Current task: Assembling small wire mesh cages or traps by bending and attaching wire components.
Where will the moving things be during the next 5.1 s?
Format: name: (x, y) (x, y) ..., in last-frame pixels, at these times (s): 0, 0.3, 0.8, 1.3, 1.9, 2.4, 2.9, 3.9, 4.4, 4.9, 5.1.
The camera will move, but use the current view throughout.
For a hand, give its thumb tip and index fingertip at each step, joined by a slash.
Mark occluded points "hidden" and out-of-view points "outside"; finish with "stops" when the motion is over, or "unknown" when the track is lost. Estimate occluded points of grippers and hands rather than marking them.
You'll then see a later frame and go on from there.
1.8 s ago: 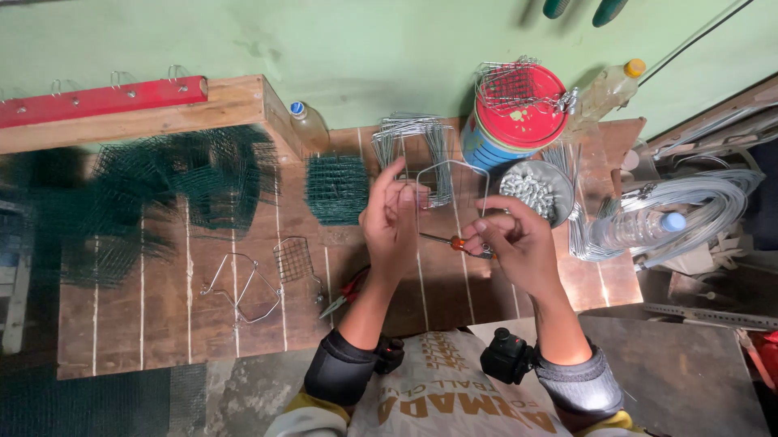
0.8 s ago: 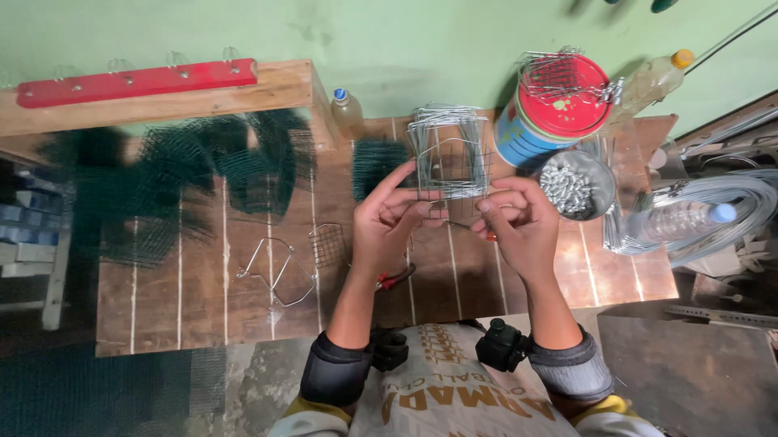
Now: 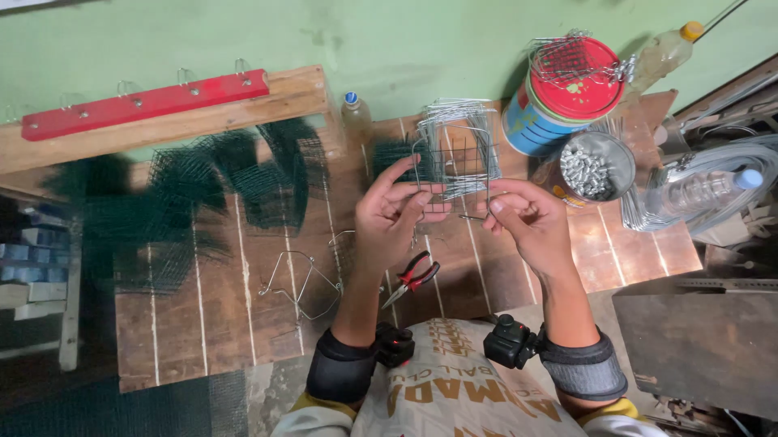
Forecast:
bent silver wire frame: (451, 168) (475, 160) (487, 158) (484, 148) (471, 151) (473, 150) (476, 149) (481, 145) stops
small dark green wire mesh square: (451, 182) (475, 169) (488, 163) (483, 151) (469, 153) (472, 151) (475, 149) (481, 146) stops
left hand: (423, 193)/(416, 157) (448, 187)/(438, 150) (460, 179)/(450, 148) (458, 186)/(445, 135) (440, 184)/(433, 140) (442, 188)/(437, 140) (444, 185)/(442, 136) (450, 181)/(445, 134) stops
right hand: (493, 206)/(491, 187) (516, 195)/(511, 184) (524, 191)/(520, 195) (521, 175)/(517, 177) (509, 179)/(503, 173) (509, 182)/(505, 167) (513, 181)/(507, 175) (518, 177)/(519, 175) (522, 173)/(519, 171) stops

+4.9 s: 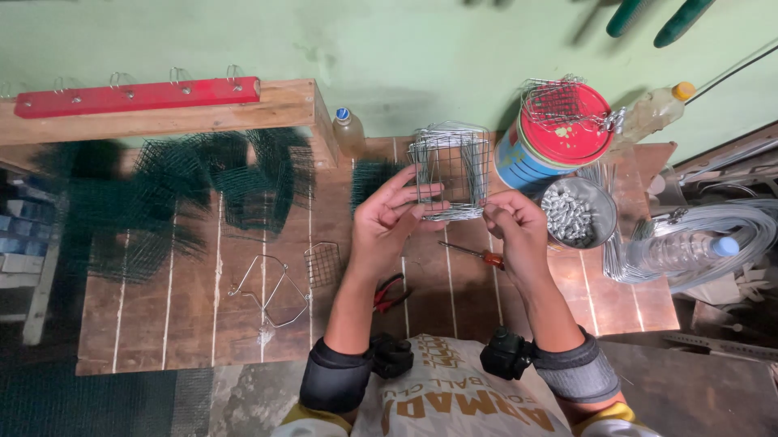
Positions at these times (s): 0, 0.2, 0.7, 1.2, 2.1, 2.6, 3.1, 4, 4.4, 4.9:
left hand: (417, 210)/(415, 165) (418, 214)/(418, 168) (421, 214)/(419, 167) (434, 210)/(430, 166) (420, 209)/(425, 167) (412, 212)/(414, 171) (415, 214)/(416, 175) (416, 208)/(421, 199) stops
right hand: (490, 206)/(486, 205) (492, 211)/(488, 210) (492, 209)/(495, 212) (494, 200)/(498, 200) (478, 211)/(475, 212) (472, 214)/(469, 215) (472, 210)/(471, 214) (478, 207)/(479, 203) (484, 207)/(476, 213) (479, 211)/(471, 220)

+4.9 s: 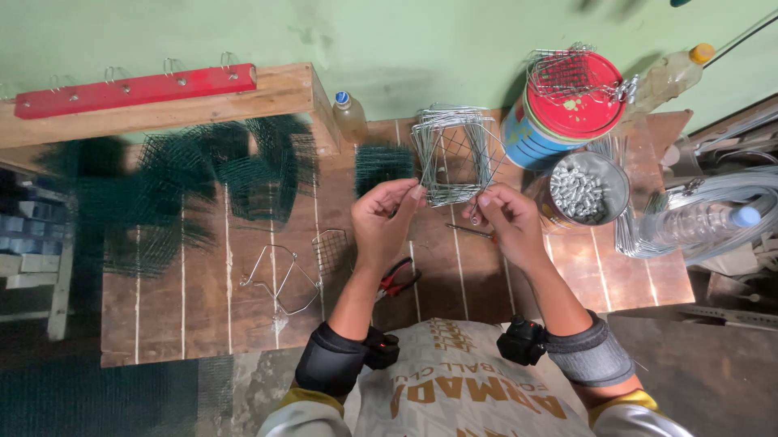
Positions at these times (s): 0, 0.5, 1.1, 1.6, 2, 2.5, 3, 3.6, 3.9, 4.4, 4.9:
bent silver wire frame: (459, 165) (485, 173) (488, 175) (492, 184) (488, 184) (483, 183) (487, 186) (487, 191) (486, 196) (487, 197) (492, 198)
small dark green wire mesh square: (462, 164) (486, 174) (490, 181) (490, 198) (486, 200) (481, 201) (484, 212) (481, 218) (481, 223) (480, 223) (487, 222)
left hand: (416, 192)/(417, 183) (434, 198)/(434, 190) (439, 201)/(438, 196) (443, 203)/(438, 191) (433, 204)/(430, 188) (427, 199)/(427, 193) (418, 212)/(432, 204) (437, 209)/(434, 207) (439, 214)/(434, 213) (443, 212)/(436, 211) (447, 212)/(440, 213)
right hand: (482, 198)/(474, 207) (495, 204)/(493, 207) (508, 204)/(506, 197) (532, 184)/(527, 189) (529, 183)/(524, 187) (524, 186)/(518, 189) (529, 180)/(519, 187) (527, 189)/(519, 193) (524, 192)/(518, 196) (522, 195)/(515, 199) (528, 196)/(522, 196)

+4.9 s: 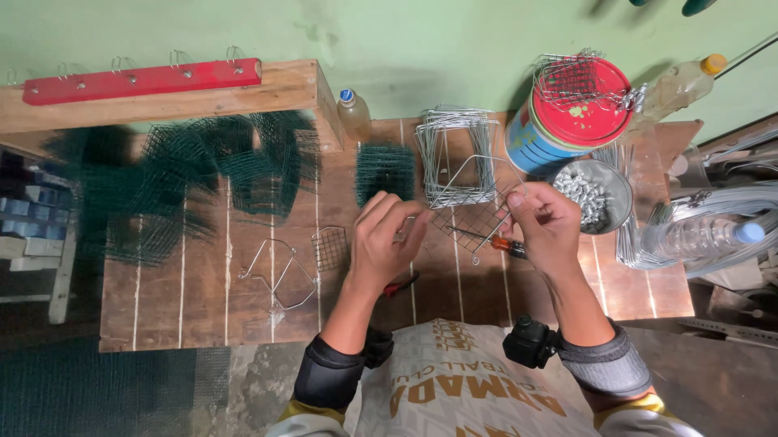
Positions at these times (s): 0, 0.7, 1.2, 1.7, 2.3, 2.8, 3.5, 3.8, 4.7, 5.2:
bent silver wire frame: (474, 199) (468, 211) (474, 214) (464, 171) (430, 178) (430, 184) (428, 180) (431, 180) stops
small dark green wire mesh square: (468, 223) (462, 231) (463, 236) (418, 223) (408, 213) stops
left hand: (426, 213)/(418, 213) (417, 219)/(416, 228) (430, 228)/(416, 234) (410, 216)/(394, 217) (434, 228)/(427, 194) (441, 231)/(431, 200) (442, 232)/(430, 197) (448, 234)/(441, 207) (450, 236)/(441, 212) (445, 242)/(432, 212)
right hand: (512, 198)/(507, 198) (508, 209)/(504, 209) (510, 216)/(502, 214) (498, 196)/(493, 194) (464, 215)/(458, 202) (463, 222)/(457, 205) (468, 236)/(463, 195) (471, 230)/(471, 212) (478, 221)/(469, 207) (473, 236)/(474, 210)

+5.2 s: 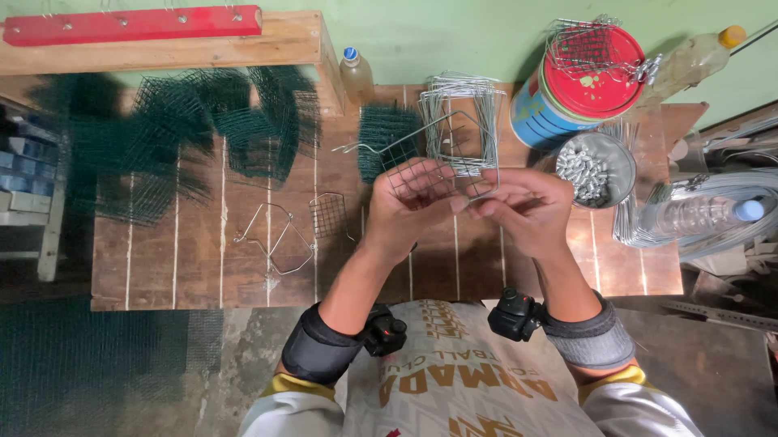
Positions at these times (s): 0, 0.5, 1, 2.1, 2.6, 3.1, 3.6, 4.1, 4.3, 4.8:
bent silver wire frame: (446, 146) (443, 154) (454, 186) (440, 213) (436, 218) (437, 224) (441, 216) stops
small dark green wire mesh square: (418, 172) (425, 189) (443, 207) (442, 218) (438, 221) (439, 228) (441, 220) stops
left hand: (455, 205)/(443, 174) (464, 207)/(454, 181) (473, 233)/(469, 207) (443, 188)/(450, 189) (440, 194)/(446, 199) (436, 191)/(441, 204) (398, 193)/(404, 176) (404, 186)/(406, 181) (403, 185)/(404, 177) (407, 183)/(405, 169)
right hand: (483, 201)/(487, 173) (485, 190)/(495, 184) (482, 158)/(477, 155) (467, 184)/(461, 182) (468, 188)/(459, 181) (465, 201)/(459, 190) (481, 194)/(476, 182) (484, 192)/(480, 178) stops

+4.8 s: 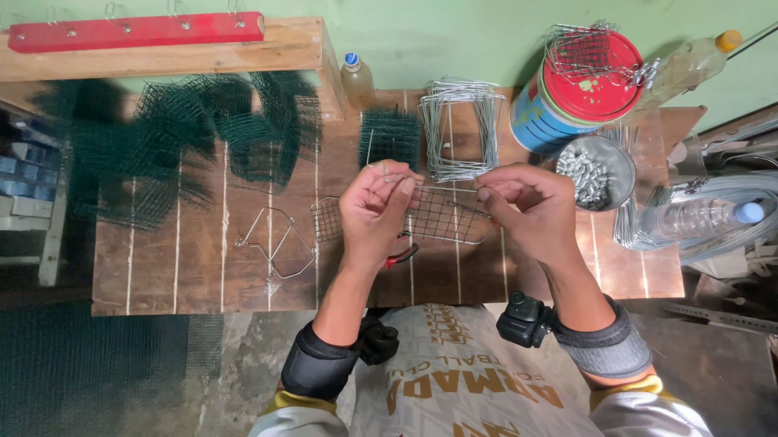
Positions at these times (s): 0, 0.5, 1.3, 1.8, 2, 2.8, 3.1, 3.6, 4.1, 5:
left hand: (409, 182)/(406, 169) (402, 181)/(411, 174) (407, 186)/(407, 168) (403, 180)/(410, 170) (401, 177)/(410, 171) (432, 185)/(451, 178) (428, 180)/(447, 190) (428, 176)/(447, 186) (435, 183)/(447, 190) (438, 185)/(451, 189)
right hand: (486, 195)/(483, 182) (481, 202)/(477, 188) (481, 187)/(475, 181) (476, 189)/(478, 183) (476, 188)/(484, 173) (483, 188)/(476, 176) (483, 190)/(477, 179) (485, 192)/(478, 182) (483, 194)/(484, 190) (481, 192)/(507, 191)

